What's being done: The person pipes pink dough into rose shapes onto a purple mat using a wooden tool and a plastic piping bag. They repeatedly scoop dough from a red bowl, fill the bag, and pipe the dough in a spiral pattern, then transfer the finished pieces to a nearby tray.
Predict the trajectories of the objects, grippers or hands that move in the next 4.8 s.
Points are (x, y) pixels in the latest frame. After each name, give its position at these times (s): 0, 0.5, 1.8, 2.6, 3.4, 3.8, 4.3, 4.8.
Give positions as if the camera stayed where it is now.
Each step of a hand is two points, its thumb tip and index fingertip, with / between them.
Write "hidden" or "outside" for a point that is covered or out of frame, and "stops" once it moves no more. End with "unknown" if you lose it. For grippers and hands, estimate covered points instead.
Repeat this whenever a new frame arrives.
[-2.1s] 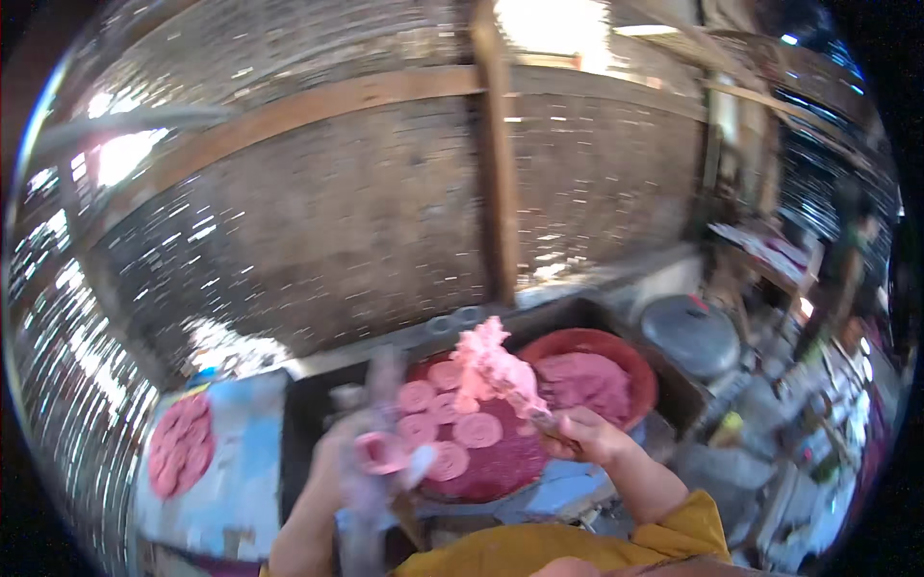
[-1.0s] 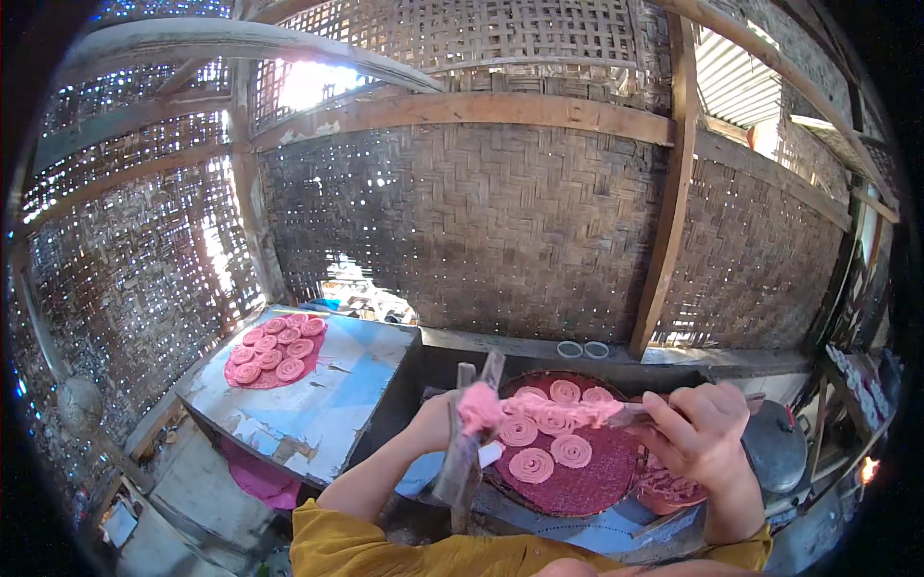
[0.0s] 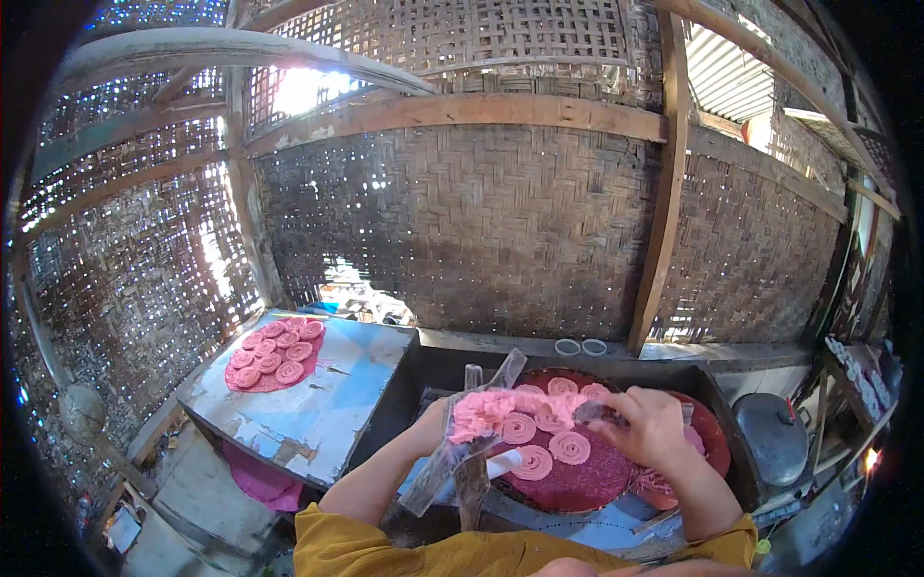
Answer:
wooden press handle with brass cylinder: (462, 430) (477, 440) (513, 407) (508, 394) (516, 435) (531, 433) (564, 441) (599, 447)
wooden press handle with white plunger: (472, 473) (457, 444) (527, 450) (527, 438) (640, 441) (608, 431) (604, 437) (669, 411)
dough spatula: (570, 410) (576, 433) (594, 398) (580, 453) hidden hidden hidden hidden
left hand: (485, 434)/(489, 412) (483, 447)/(485, 417) (489, 369)/(507, 370) (493, 374)/(507, 368) (527, 448)/(545, 386) (535, 461)/(539, 437) (564, 475)/(570, 448) (576, 398)/(632, 303)
right hand: (597, 426)/(611, 402) (602, 442)/(613, 433) (602, 420)/(617, 408) (594, 464)/(607, 447) (674, 468)/(612, 448) (585, 486)/(618, 409) (566, 503)/(618, 435) (668, 466)/(621, 467)

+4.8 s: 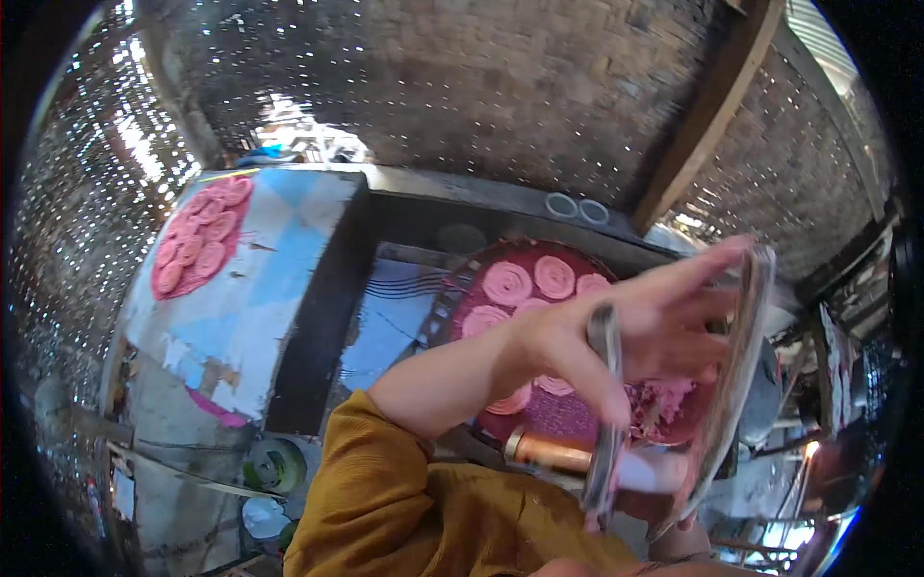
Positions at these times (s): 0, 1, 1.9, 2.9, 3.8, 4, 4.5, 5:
wooden press handle with brass cylinder: (606, 447) (586, 419) (603, 413) (613, 435) (610, 404) (609, 403) (641, 406) (598, 385)
wooden press handle with white plunger: (718, 433) (637, 410) (655, 422) (670, 439) (654, 420) (653, 418) (686, 412) (642, 394)
left hand: (607, 442)/(739, 242) (545, 264)/(579, 272) (532, 276)/(581, 289) (521, 222)/(615, 239) (557, 235)/(598, 260) (551, 237)/(597, 257) (603, 223)/(655, 249) (545, 205)/(591, 230)
right hand: (679, 474)/(619, 428) (668, 480)/(622, 450) (680, 530)/(635, 467) (661, 536)/(629, 481) (652, 511)/(642, 462) (657, 510)/(641, 456) (681, 502)/(648, 440) (649, 487)/(629, 442)

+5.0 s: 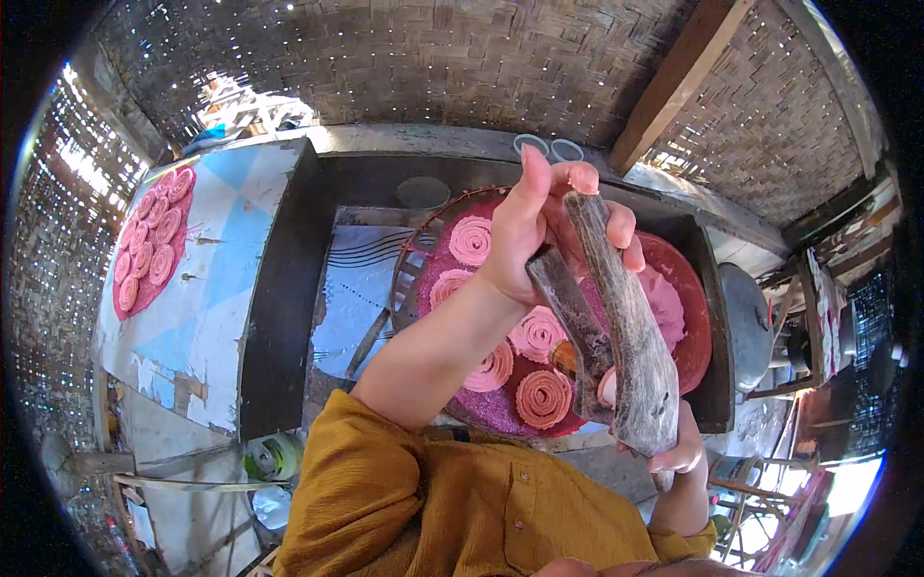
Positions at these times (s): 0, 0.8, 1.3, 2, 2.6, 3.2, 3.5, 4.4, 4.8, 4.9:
wooden press handle with brass cylinder: (592, 368) (604, 358) (601, 396) (579, 442) (621, 456) (625, 449) (656, 433) (663, 428) (426, 346) (367, 413)
wooden press handle with white plunger: (644, 378) (668, 372) (668, 403) (631, 442) (673, 467) (670, 465) (696, 454) (698, 446) (455, 360) (335, 377)
pink dough spiral: (543, 398) (543, 398) (543, 398) (543, 398) (543, 398) (545, 418) (554, 417) (551, 408) stops
left hand: (512, 152)/(578, 185) (506, 284)/(538, 297) (509, 119)/(662, 135) (537, 205)/(621, 216) (634, 279)/(687, 328) (585, 387)/(573, 399) (589, 390)/(578, 406) (563, 385)/(571, 358) (479, 339)/(479, 307) (389, 332)/(403, 318)
right hand: (651, 467)/(626, 413) (663, 461)/(625, 381) (675, 463)/(629, 399) (655, 501)/(606, 432) (670, 541)/(639, 484) (669, 538)/(633, 493) (687, 526)/(651, 477) (690, 512)/(656, 468) (598, 423)/(599, 376) (581, 402)/(596, 376)

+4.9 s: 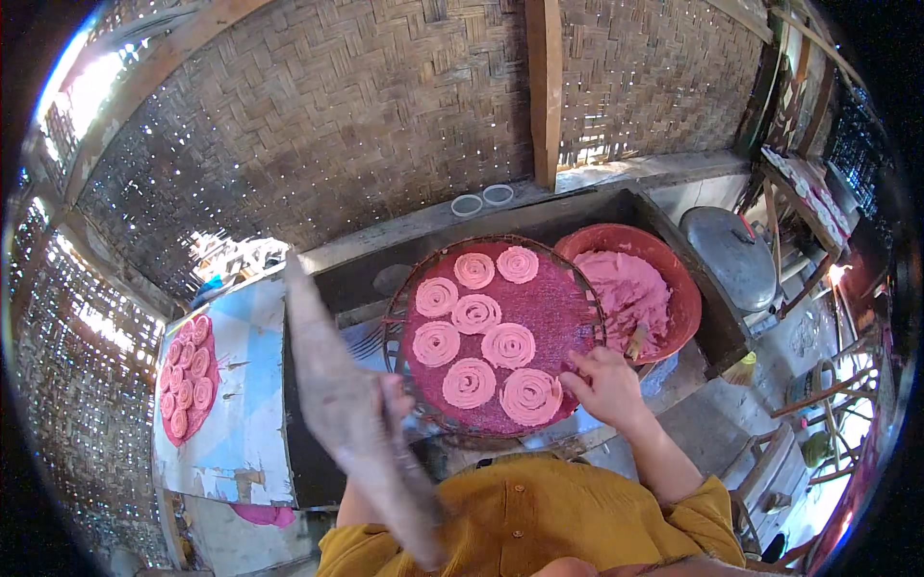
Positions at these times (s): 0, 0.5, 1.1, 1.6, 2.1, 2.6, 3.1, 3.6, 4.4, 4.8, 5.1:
wooden press handle with brass cylinder: (378, 440) (321, 443) (478, 372) (552, 373) (544, 374) (545, 375) (521, 368) (552, 377) (545, 330) (563, 320) (570, 315)
wooden press handle with white plunger: (346, 418) (281, 444) (526, 354) (593, 347) (569, 350) (577, 355) (560, 355) (591, 365) (581, 326) (599, 315) (608, 310)
left hand: (374, 374)/(384, 364) (305, 435)/(327, 412) (496, 373)/(480, 337) (438, 231)/(497, 207) (432, 264)/(479, 232) (405, 270)/(459, 222) (369, 270)/(428, 211) (406, 271)/(472, 222) (538, 316)/(549, 315) (505, 350)/(503, 355) (514, 385)/(507, 377)
right hand: (563, 384)/(572, 359) (528, 409)/(532, 396) (573, 416)/(535, 402) (638, 351)/(592, 385) (615, 359)/(597, 390) (634, 379)/(623, 392) (629, 383)/(632, 402) (652, 399)/(657, 416) (618, 373)/(620, 369) (631, 362)/(623, 369) (638, 357)/(627, 373)

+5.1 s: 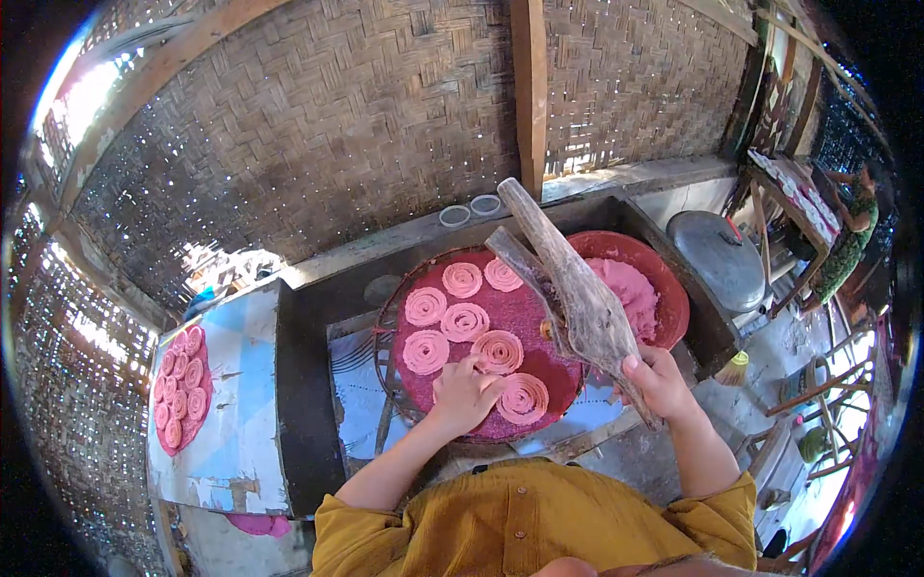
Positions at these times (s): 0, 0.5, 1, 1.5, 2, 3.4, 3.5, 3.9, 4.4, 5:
wooden press handle with brass cylinder: (556, 320) (572, 314) (594, 314) (518, 384) (516, 387) (501, 411) (506, 404) (469, 359) (406, 337) (445, 357)
wooden press handle with white plunger: (593, 314) (610, 309) (630, 304) (555, 368) (540, 370) (538, 401) (548, 398) (533, 377) (491, 365) (506, 367)
left hand: (504, 391)/(497, 383) (491, 418)/(474, 381) (408, 403)/(364, 359) (374, 271)/(434, 238) (400, 289)/(442, 262) (353, 308)/(408, 275) (366, 305)/(420, 273) (353, 276)/(406, 249) (296, 266)/(346, 227) (304, 275)/(379, 219)
right hand: (624, 359)/(614, 375) (641, 354)/(623, 370) (662, 337)/(630, 367) (605, 383)/(583, 416) (578, 378)/(581, 413) (603, 425)/(612, 430) (613, 424)/(622, 428) (588, 407)/(605, 395) (551, 398)/(575, 386) (569, 394)/(573, 395)

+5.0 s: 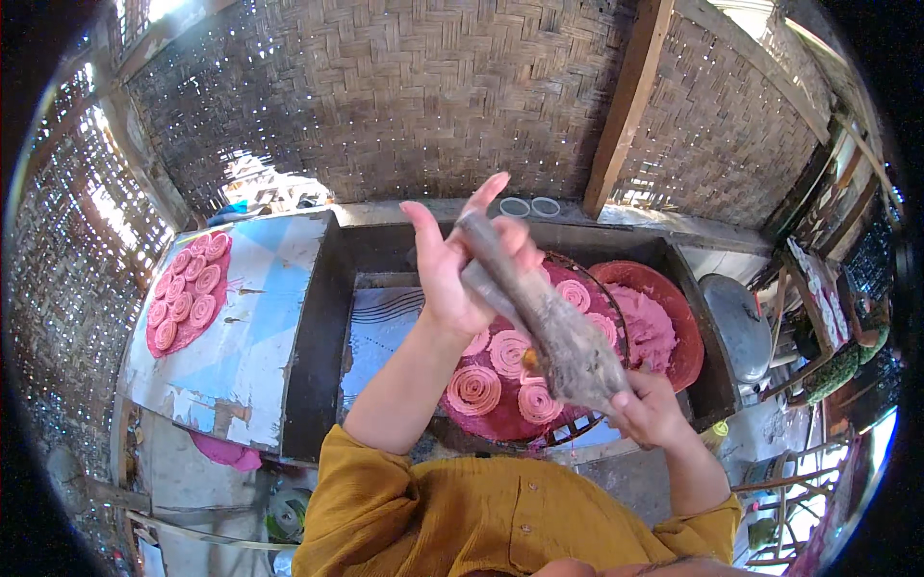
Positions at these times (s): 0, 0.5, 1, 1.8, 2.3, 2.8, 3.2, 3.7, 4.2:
wooden press handle with brass cylinder: (523, 329) (537, 307) (538, 313) (581, 324) (578, 325) (580, 326) (583, 330) (601, 329) (596, 335)
wooden press handle with white plunger: (577, 353) (583, 331) (584, 339) (620, 350) (617, 349) (618, 351) (623, 352) (635, 346) (629, 350)
left hand: (410, 205)/(506, 179) (506, 305)/(532, 325) (490, 386)/(503, 388) (530, 434)/(529, 423) (524, 457)/(535, 417) (511, 460)/(528, 420) (522, 432)/(532, 392) (522, 406)/(538, 392) (502, 431)/(532, 415)
right hand: (614, 396)/(608, 400) (613, 376)/(606, 384) (612, 384)/(599, 388) (643, 394)/(623, 398) (643, 396)/(623, 403) (643, 398)/(624, 404) (647, 398)/(625, 401) (659, 398)/(632, 399) (656, 401)/(628, 404)

